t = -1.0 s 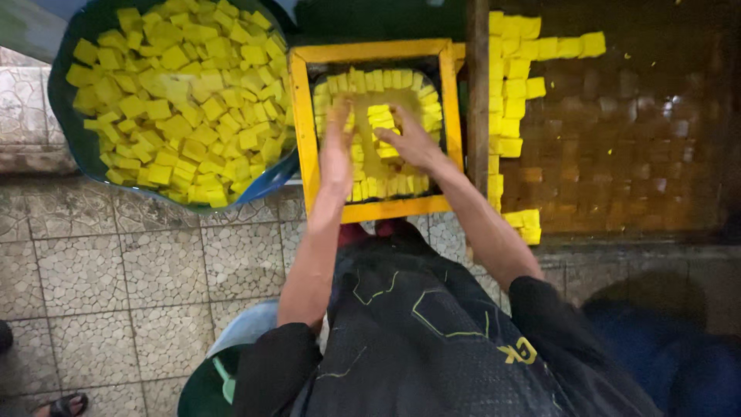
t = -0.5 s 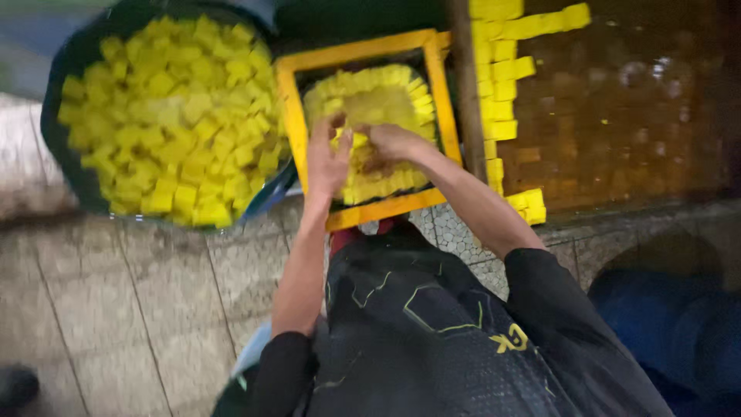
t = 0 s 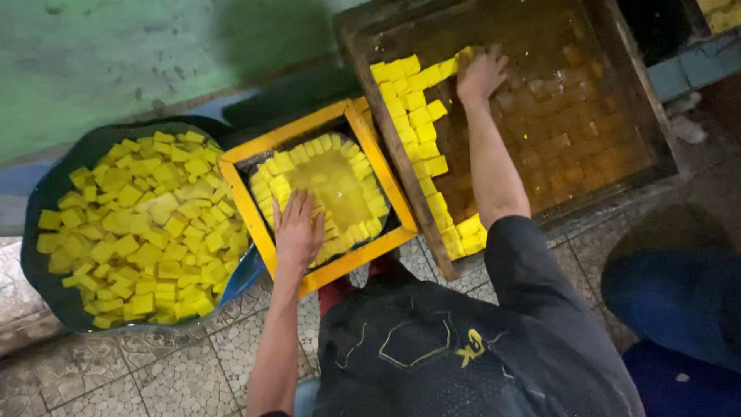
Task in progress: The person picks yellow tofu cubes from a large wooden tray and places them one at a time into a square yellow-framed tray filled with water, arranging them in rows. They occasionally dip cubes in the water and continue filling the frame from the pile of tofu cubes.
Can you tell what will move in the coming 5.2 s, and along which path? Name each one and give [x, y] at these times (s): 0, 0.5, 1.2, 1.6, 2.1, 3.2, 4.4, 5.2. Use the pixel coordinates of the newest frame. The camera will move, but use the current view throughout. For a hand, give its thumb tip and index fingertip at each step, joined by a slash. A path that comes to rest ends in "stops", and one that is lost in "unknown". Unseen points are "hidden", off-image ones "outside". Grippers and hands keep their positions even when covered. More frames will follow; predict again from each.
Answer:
row of yellow tofu cubes: [449, 66] [437, 67] [301, 181] hidden hidden [304, 195] hidden hidden
small stack of yellow tofu cubes: [434, 111] [434, 111] [434, 111] [434, 111] [437, 112] [354, 158] [315, 158] [279, 159]
handful of yellow tofu cubes: [408, 73] [408, 73] [408, 73] [408, 73] [408, 73] [412, 79] [349, 151] [303, 192]
left hand: [320, 215]/[311, 196] [301, 211]/[292, 198] [318, 213]/[305, 200] [327, 199]/[297, 175] [341, 196]/[311, 172] [340, 144]/[355, 141] [284, 170]/[302, 150] [271, 170]/[275, 140]
right hand: [463, 44]/[480, 38] [431, 57]/[451, 51] [306, 191]/[287, 167] [349, 145]/[343, 130] [437, 112]/[451, 103] [403, 85]/[414, 71] [351, 164]/[348, 135] [296, 198]/[307, 134]

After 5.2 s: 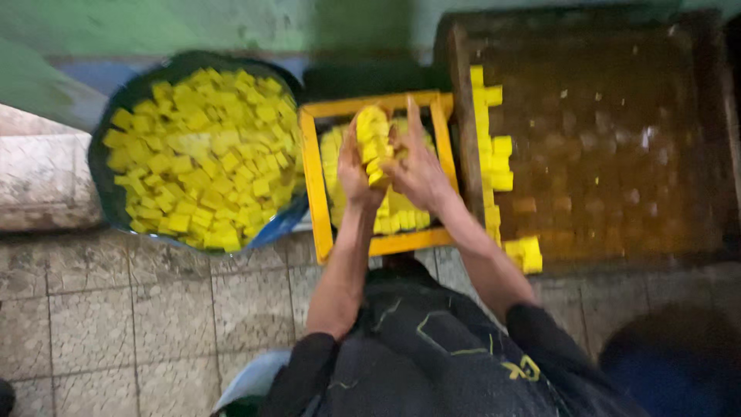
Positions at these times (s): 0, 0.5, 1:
small stack of yellow tofu cubes: [372, 127] [371, 172] [367, 159]
handful of yellow tofu cubes: [379, 166] [381, 206] hidden
left hand: [358, 135]/[368, 109] [353, 160]/[361, 143] [395, 182]/[395, 165]
right hand: [376, 168]/[405, 112] [394, 198]/[407, 162] [488, 99]/[493, 96]

